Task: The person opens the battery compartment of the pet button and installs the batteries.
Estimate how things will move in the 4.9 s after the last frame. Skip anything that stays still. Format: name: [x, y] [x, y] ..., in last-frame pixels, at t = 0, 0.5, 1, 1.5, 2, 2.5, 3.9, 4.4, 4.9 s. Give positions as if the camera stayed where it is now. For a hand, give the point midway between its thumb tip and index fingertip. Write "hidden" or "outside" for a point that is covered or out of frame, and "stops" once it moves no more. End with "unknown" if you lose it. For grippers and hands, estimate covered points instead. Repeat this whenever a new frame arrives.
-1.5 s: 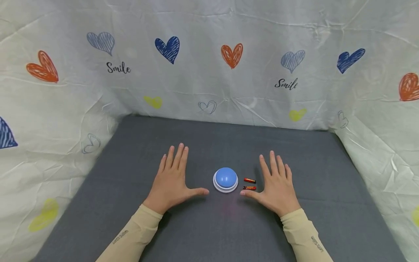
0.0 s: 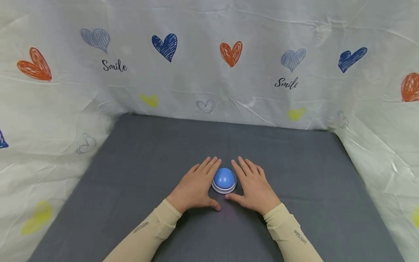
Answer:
left hand: [209, 181] [210, 177] [209, 176] [210, 173] [210, 171] [213, 169] [214, 177] stops

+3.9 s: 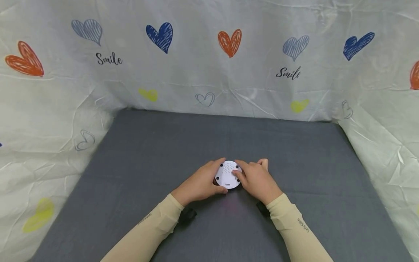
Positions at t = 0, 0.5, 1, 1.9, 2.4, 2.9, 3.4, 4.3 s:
right hand: [221, 166] [222, 165] [218, 171] [217, 176] [217, 176] [217, 177] [217, 176] [218, 181]

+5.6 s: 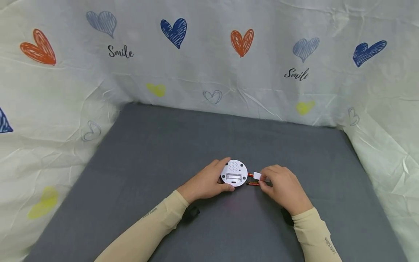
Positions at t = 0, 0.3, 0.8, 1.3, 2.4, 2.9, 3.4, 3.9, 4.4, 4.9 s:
white battery cover: [258, 176] [271, 176] [278, 176] [276, 173] hidden hidden [283, 178] stops
red and black battery: [251, 175] [251, 175] [251, 175] [251, 175] [255, 169] [242, 169] [235, 173] stops
right hand: [248, 179] [260, 180] [266, 179] [262, 175] [243, 169] [232, 169] [226, 172] [226, 171] [232, 166] [232, 166]

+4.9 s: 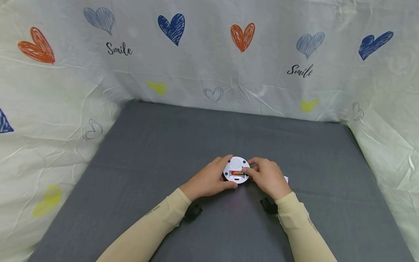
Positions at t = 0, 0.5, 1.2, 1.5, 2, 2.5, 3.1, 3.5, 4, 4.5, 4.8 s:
red and black battery: [256, 180] [256, 180] [256, 180] [256, 180] [256, 180] [256, 180] [255, 177] [254, 172] [256, 162] [234, 172] [234, 173]
right hand: [232, 166] [231, 166] [231, 166] [231, 167] [232, 164] [242, 170] [240, 176] [241, 172] [240, 163] [222, 171] [221, 173]

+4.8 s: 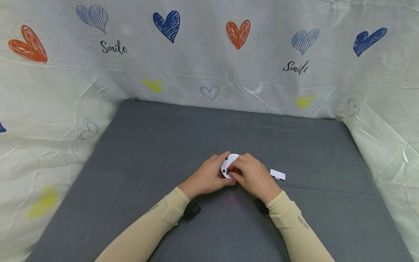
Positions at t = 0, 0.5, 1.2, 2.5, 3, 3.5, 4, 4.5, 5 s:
white battery cover: [278, 175] [278, 175] [278, 175] [278, 175] [279, 174] [280, 174] [278, 173] [277, 172] [264, 168]
right hand: [217, 171] [217, 171] [223, 162] [224, 166] [241, 164] [263, 175] [265, 176] [264, 175] [252, 171]

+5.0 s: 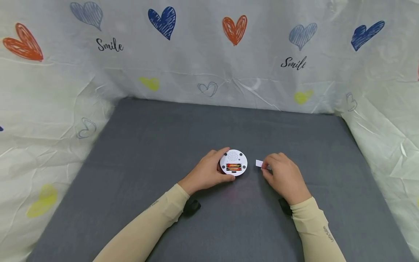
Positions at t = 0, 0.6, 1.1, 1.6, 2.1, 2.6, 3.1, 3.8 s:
white battery cover: [261, 164] [230, 166] [230, 167] [230, 166] [233, 166] stops
right hand: [250, 167] [223, 169] [222, 169] [222, 168] [226, 162] stops

